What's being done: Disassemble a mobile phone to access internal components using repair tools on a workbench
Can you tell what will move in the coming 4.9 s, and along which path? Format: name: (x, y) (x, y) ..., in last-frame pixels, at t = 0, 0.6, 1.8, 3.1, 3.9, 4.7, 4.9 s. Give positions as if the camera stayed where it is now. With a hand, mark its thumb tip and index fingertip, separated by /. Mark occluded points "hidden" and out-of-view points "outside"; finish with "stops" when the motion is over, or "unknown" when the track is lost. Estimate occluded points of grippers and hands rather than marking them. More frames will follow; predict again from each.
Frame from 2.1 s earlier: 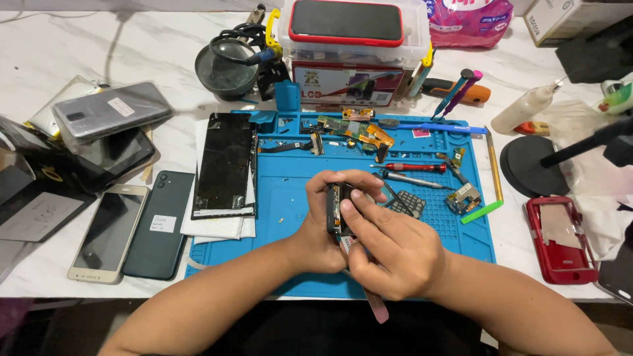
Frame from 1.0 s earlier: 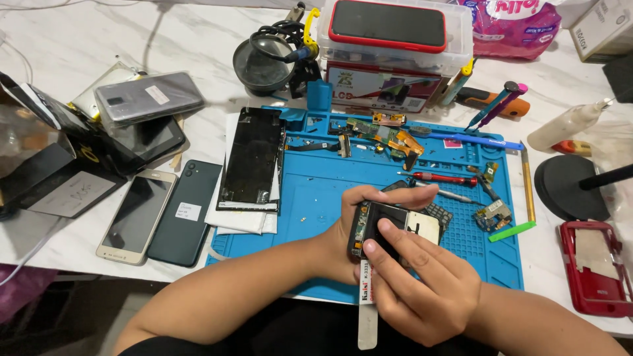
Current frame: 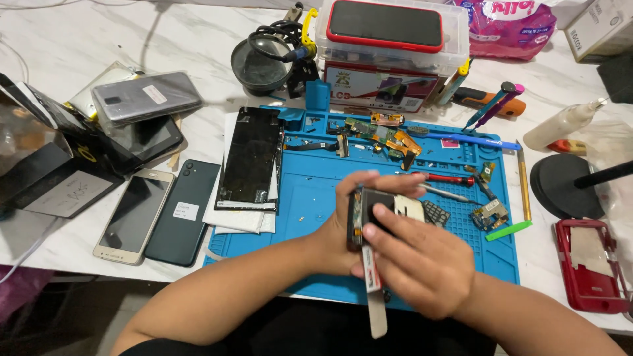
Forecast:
black phone body: (381, 218) (317, 140) (341, 157) (355, 165) (353, 164) (359, 165) (359, 165)
flat metal Kaisi opening tool: (374, 292) (268, 139) (282, 154) (304, 170) (319, 200) (334, 161) (327, 167)
thick gray precision screwdriver: hidden (352, 265) (405, 197) (417, 172) stops
left hand: (372, 282)/(376, 180) (322, 138)/(329, 112) (343, 151)/(370, 148) (356, 172)/(372, 133) (356, 175)/(368, 131) (366, 166)/(377, 143) (364, 171)/(375, 156)
right hand: (359, 274)/(371, 256) (354, 275)/(365, 267) (396, 198)/(394, 196) (421, 175)/(415, 164) (421, 172)/(415, 157) (415, 165)/(417, 180) (408, 169)/(417, 163)

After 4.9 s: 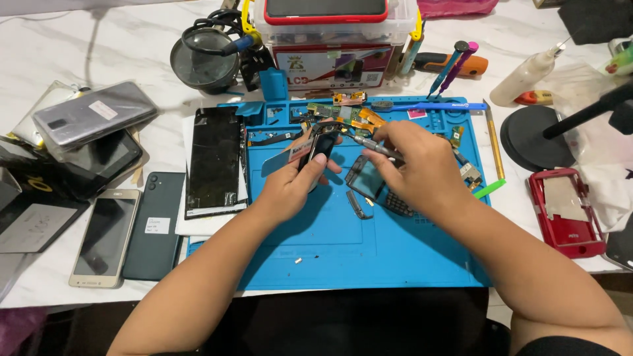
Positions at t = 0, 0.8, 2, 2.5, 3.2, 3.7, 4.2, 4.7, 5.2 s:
black phone body: (319, 151) (319, 154) (314, 152) (315, 149) (321, 149) (319, 161) (317, 162) (314, 168) (329, 177)
flat metal Kaisi opening tool: (287, 158) (282, 154) (271, 156) (288, 187) (284, 162) (276, 144) (273, 143) (257, 141) (305, 185)
thick gray precision screwdriver: (382, 150) (381, 151) (377, 150) (381, 153) (385, 151) (386, 150) (381, 152) (396, 137) (395, 140)
left hand: (324, 157)/(335, 139) (327, 152)/(347, 163) (316, 155)/(328, 124) (317, 158)/(324, 116) (320, 155)/(330, 121) (311, 147)/(344, 151) (306, 152)/(341, 155) (301, 156)/(350, 153) (313, 203)/(354, 156)
right hand: (369, 148)/(376, 140) (379, 143)/(390, 120) (378, 147)/(368, 140) (369, 152)/(383, 154) (369, 150)/(388, 136) (376, 148)/(392, 118) (374, 146)/(377, 136) (386, 134)/(388, 120) (384, 137)/(388, 122)

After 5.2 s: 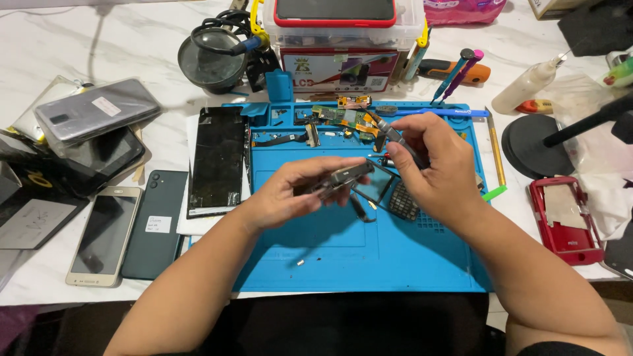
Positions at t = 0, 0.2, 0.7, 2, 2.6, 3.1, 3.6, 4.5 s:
black phone body: (338, 180) (327, 155) (318, 147) (318, 200) stops
flat metal Kaisi opening tool: (315, 187) (363, 205) (349, 180) (329, 247) stops
thick gray precision screwdriver: (404, 144) (404, 144) (390, 160) (354, 200) (348, 198) (435, 137) hidden hidden
slim silver screwdriver: hidden hidden hidden (403, 166) (403, 166) (403, 166) (404, 163) (418, 134)
left hand: (322, 205)/(363, 159) (345, 185)/(329, 114) (329, 166)/(314, 113) (317, 224)/(320, 183) stops
right hand: (393, 141)/(397, 127) (389, 139)/(390, 126) (393, 158)/(389, 152) (351, 207)/(365, 194) (344, 206)/(353, 193) (440, 149)/(434, 130) (423, 160)/(416, 147) (427, 137)/(415, 121)

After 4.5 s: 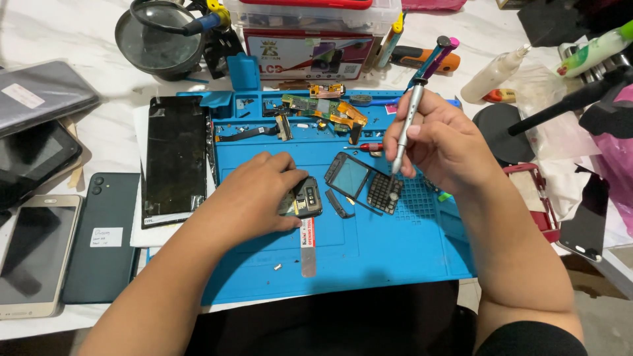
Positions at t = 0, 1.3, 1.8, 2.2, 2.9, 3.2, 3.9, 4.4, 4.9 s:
black phone body: (298, 199) (298, 201) (298, 201) (298, 202) (292, 203) (283, 202) stops
slim silver screwdriver: (407, 132) (325, 200) (324, 197) (322, 201) (357, 189) (350, 204) stops
left hand: (296, 227)/(298, 180) (296, 226)/(298, 182) (296, 226)/(299, 180) (296, 227)/(300, 182) (328, 220)/(343, 209) (336, 220)/(343, 212) (337, 225)/(349, 224) (332, 218)/(346, 216) (332, 213)/(353, 200)
right hand: (409, 131)/(396, 114) (319, 209)/(338, 193) (320, 204)/(334, 186) (321, 209)/(328, 192) (335, 216)/(331, 209) (337, 226)/(332, 219) (335, 224)/(330, 217) (338, 214)/(331, 207) (339, 212)/(332, 204)

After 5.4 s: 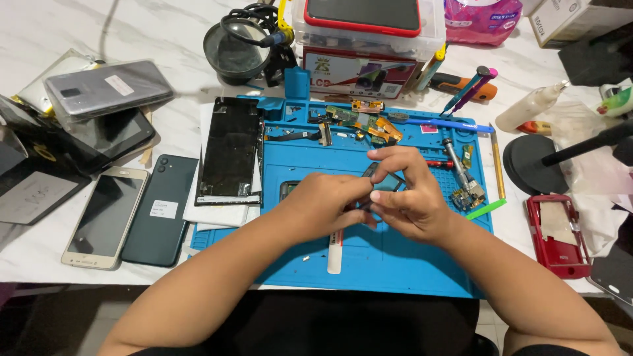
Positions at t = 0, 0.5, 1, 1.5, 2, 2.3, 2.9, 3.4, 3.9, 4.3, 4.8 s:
black phone body: (316, 198) (317, 199) (317, 197) (331, 200) (330, 200) (330, 200) (330, 200) (330, 164) (321, 160) (317, 157) (321, 154)
flat metal Kaisi opening tool: (335, 248) (335, 248) (335, 248) (335, 248) (335, 248) (335, 248) (335, 248) (348, 177) (377, 142) (376, 136) (370, 126)
slim silver screwdriver: (386, 195) (389, 192) (393, 192) (371, 194) (363, 194) (368, 189) (363, 193) (404, 177) (424, 158) (421, 160) (412, 174)
left hand: (370, 215)/(377, 196) (365, 216)/(367, 199) (356, 220)/(372, 214) (331, 233)/(338, 182) (327, 224)/(341, 177) (328, 223)/(340, 178) (327, 223)/(340, 176) (337, 178)/(333, 158) (331, 145)/(329, 134) (324, 137)/(321, 121) (289, 121)/(337, 125)
right hand: (372, 206)/(368, 199) (372, 206)/(369, 199) (369, 215)/(367, 206) (361, 200)/(368, 180) (356, 200)/(356, 183) (360, 195)/(372, 167) (352, 203)/(363, 181) (403, 188)/(436, 195) (418, 163)/(463, 186) (423, 168)/(467, 191) (424, 162)/(419, 158)

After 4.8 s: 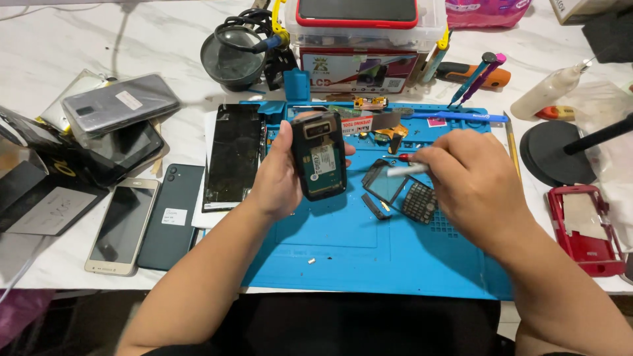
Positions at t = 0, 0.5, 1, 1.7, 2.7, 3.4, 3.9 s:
black phone body: (319, 155) (331, 170) (332, 170) (338, 169) (339, 165) (335, 160) (330, 166)
flat metal Kaisi opening tool: (370, 123) (374, 144) (386, 140) (332, 125) (338, 123) (331, 124) (331, 125)
slim silver screwdriver: (413, 170) (403, 149) (404, 159) (397, 161) (390, 155) (387, 154) (395, 158)
left hand: (284, 124)/(335, 124) (303, 137)/(354, 134) (305, 142)/(355, 139) (327, 172)/(358, 138) (332, 159)/(361, 145) (331, 151)/(353, 141) (313, 137)/(353, 140)
right hand: (426, 157)/(420, 153) (417, 159)/(412, 144) (415, 167)/(412, 154) (415, 152)/(401, 168) (405, 145)/(406, 169) (403, 142)/(394, 137) (384, 166)/(404, 112)

